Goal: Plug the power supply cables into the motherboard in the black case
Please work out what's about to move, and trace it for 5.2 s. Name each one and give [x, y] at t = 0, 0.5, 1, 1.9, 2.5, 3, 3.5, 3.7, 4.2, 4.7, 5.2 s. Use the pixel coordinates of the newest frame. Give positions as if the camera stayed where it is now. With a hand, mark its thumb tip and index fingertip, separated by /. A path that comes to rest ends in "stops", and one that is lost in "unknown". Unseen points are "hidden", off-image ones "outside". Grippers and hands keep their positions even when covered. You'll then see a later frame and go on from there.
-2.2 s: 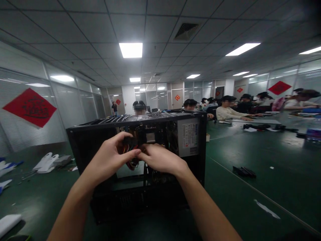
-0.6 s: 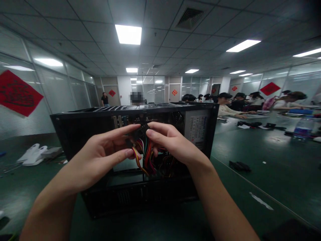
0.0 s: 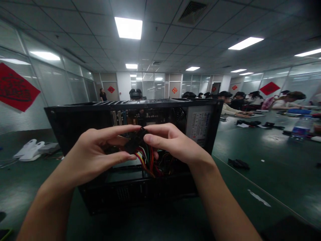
multicolored power cable bundle with black connector: [143, 151] [149, 155] [142, 143] [140, 141] [146, 148] [149, 152] [143, 149] [140, 147] [146, 144] [142, 148] [152, 157]
left hand: [137, 155]/[137, 128] [138, 161]/[140, 132] [137, 156]/[137, 132] [129, 148]/[132, 127] [135, 154]/[140, 132] [136, 158]/[144, 135] unknown
right hand: [141, 138]/[132, 141] [135, 149]/[125, 148] [133, 155]/[129, 119] [130, 151]/[133, 154] [133, 158]/[141, 158] [135, 161]/[143, 163] [137, 158]/[135, 157] [134, 157]/[130, 156] [133, 140]/[130, 138] [147, 136]/[136, 129] [163, 150]/[160, 149]

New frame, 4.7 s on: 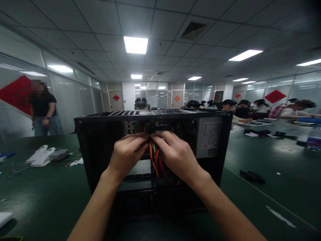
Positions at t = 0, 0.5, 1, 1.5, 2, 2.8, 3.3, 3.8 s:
multicolored power cable bundle with black connector: [156, 155] [163, 165] [161, 167] [161, 167] [159, 167] stops
left hand: [147, 143]/[151, 139] [155, 156]/[161, 154] [156, 161]/[159, 161] [155, 159]/[158, 158] [155, 158]/[156, 160] [156, 159]/[156, 160] stops
right hand: [161, 144]/[150, 137] [173, 158]/[169, 158] [171, 164]/[168, 162] [169, 165]/[167, 162] [166, 159]/[161, 159] [166, 157]/[163, 157] stops

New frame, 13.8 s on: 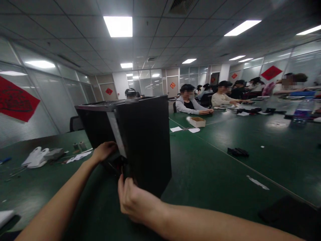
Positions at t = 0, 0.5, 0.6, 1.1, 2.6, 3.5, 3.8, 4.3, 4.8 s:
black computer case: [128, 144] [142, 134] [143, 134] [146, 137] [141, 138] stops
multicolored power cable bundle with black connector: hidden [160, 143] [160, 143] [160, 143] [151, 143] [141, 140] [148, 155] [153, 145] [153, 147]
left hand: [116, 145]/[117, 146] [133, 150]/[128, 157] [137, 154]/[130, 158] [141, 160]/[132, 162] [140, 162]/[133, 157] [135, 126]/[138, 124] [137, 130]/[142, 129] [141, 168]/[144, 131] [147, 145]/[148, 142]
right hand: [118, 201]/[120, 182] [171, 154]/[171, 153] [174, 152]/[174, 151] [172, 152]/[178, 151] [147, 134]/[147, 141] [142, 141]/[133, 138] [140, 148]/[137, 148] [149, 130]/[145, 130] [150, 133]/[146, 133]

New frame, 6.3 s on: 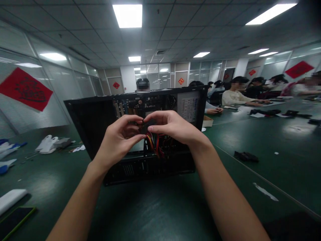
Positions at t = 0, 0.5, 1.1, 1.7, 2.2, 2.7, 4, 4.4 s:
multicolored power cable bundle with black connector: [152, 140] [158, 142] [155, 138] [147, 140] [150, 145] stops
left hand: [147, 137]/[143, 122] [151, 140]/[145, 125] [146, 133]/[145, 126] [139, 133]/[141, 129] [144, 139]/[147, 137] [147, 139]/[149, 138] [146, 139]/[147, 139] [144, 138]/[144, 139]
right hand: [147, 131]/[142, 122] [148, 136]/[138, 122] [148, 130]/[140, 114] [151, 129]/[143, 127] [157, 137]/[155, 135] [156, 138]/[155, 136] stops

